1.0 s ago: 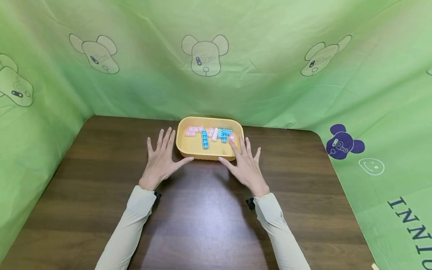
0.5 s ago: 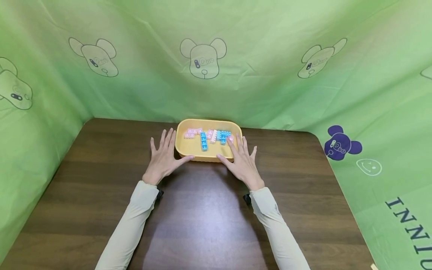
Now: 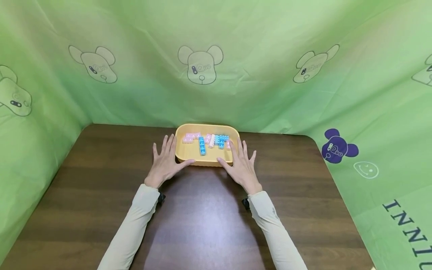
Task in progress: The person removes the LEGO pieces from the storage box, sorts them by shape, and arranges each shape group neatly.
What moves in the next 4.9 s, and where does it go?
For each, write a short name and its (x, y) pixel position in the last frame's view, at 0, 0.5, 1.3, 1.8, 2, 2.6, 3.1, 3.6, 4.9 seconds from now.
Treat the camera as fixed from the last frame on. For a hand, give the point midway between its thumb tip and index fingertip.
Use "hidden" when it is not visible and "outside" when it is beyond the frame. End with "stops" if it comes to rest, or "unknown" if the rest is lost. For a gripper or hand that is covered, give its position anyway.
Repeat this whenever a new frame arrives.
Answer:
yellow storage box: (207, 146) (207, 146) (207, 145) (206, 146) (205, 147) (200, 150) (196, 153) (191, 157) (177, 166)

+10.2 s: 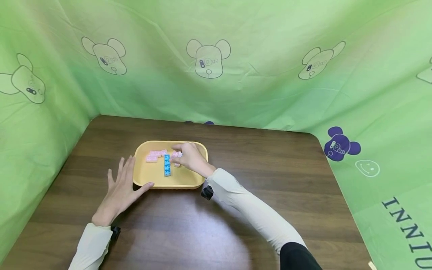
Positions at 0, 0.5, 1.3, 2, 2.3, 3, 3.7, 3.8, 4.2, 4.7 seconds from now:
right hand: (182, 153) (176, 153) (168, 157) (166, 158) (166, 158) (165, 158) (166, 158) (167, 158) (165, 158) (162, 159)

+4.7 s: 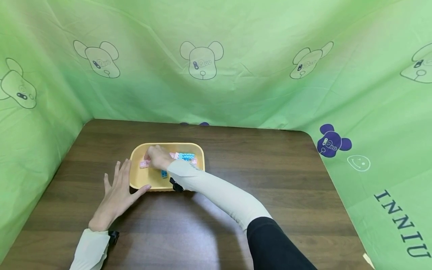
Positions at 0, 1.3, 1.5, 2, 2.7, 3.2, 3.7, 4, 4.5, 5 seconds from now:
pink LEGO brick: hidden hidden hidden hidden hidden (147, 161) (149, 159) (150, 159) (155, 158) (157, 157)

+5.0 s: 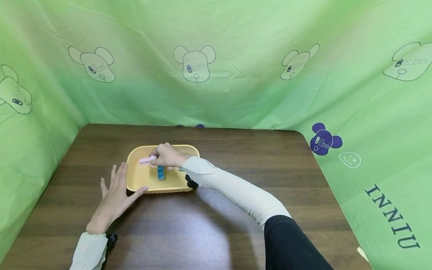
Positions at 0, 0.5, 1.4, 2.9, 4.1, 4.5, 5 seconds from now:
pink LEGO brick: (153, 158) (156, 157) (166, 156) (197, 152) (212, 161) stops
right hand: (162, 159) (166, 157) (177, 156) (207, 153) (222, 161) stops

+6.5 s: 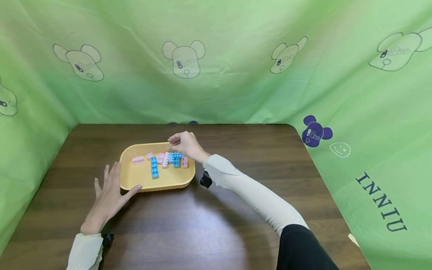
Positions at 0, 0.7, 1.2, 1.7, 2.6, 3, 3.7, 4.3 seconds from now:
right hand: (179, 145) (168, 150) (159, 152) (156, 153) (152, 155) (150, 156) (147, 160) (146, 162)

